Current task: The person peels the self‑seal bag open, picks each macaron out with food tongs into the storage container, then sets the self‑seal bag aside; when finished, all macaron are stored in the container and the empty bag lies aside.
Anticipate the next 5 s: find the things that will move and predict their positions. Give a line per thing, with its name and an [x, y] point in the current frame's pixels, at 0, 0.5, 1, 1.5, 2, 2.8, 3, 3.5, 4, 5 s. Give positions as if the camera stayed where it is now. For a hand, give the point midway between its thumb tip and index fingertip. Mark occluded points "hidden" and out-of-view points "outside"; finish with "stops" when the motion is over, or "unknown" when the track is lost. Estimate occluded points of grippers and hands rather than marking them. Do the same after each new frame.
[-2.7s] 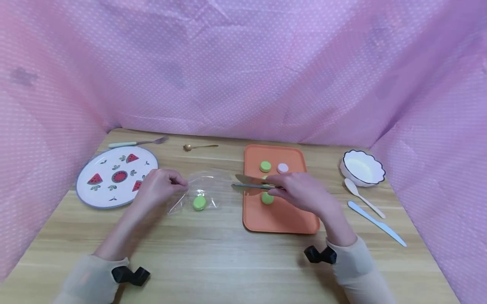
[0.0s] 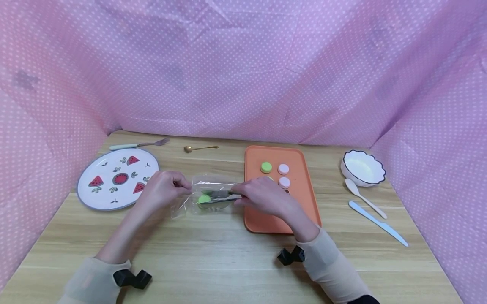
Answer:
metal food tongs: [231, 196] [232, 196] [271, 185] [316, 189] [316, 196] [315, 199] stops
green macaron: [204, 199] [204, 200] [241, 184] [289, 183] [288, 193] [288, 199] stops
right hand: [237, 205] [237, 205] [272, 197] [320, 197] [322, 204] [322, 209] stops

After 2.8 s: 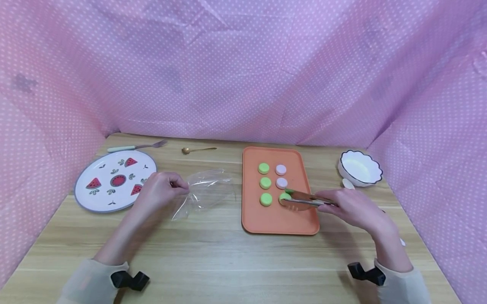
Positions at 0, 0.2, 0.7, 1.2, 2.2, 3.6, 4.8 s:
metal food tongs: [312, 199] [312, 200] [312, 200] [312, 200] [312, 200] [333, 178] [329, 191]
right hand: [318, 209] [317, 209] [317, 208] [316, 208] [315, 209] [328, 177] [325, 189]

